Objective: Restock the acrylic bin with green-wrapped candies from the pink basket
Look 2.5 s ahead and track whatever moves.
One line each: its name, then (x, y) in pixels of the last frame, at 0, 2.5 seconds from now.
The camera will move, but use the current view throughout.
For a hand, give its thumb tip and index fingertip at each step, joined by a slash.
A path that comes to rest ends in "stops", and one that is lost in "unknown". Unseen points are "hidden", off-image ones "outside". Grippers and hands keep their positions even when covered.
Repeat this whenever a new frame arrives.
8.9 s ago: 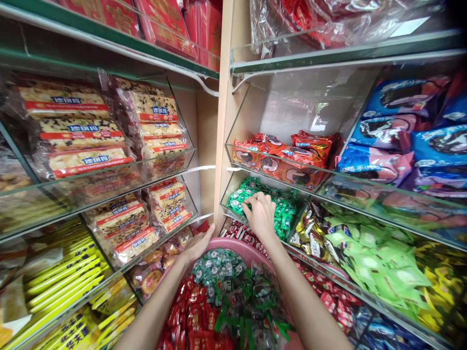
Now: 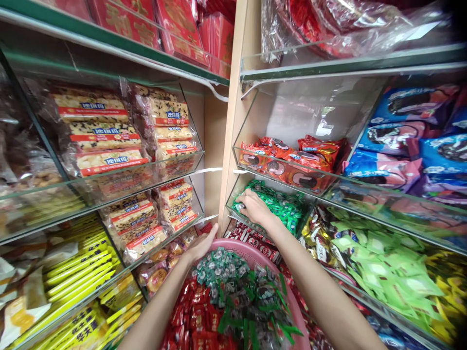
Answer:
right hand: (241, 210)/(236, 204) (251, 213)/(253, 209)

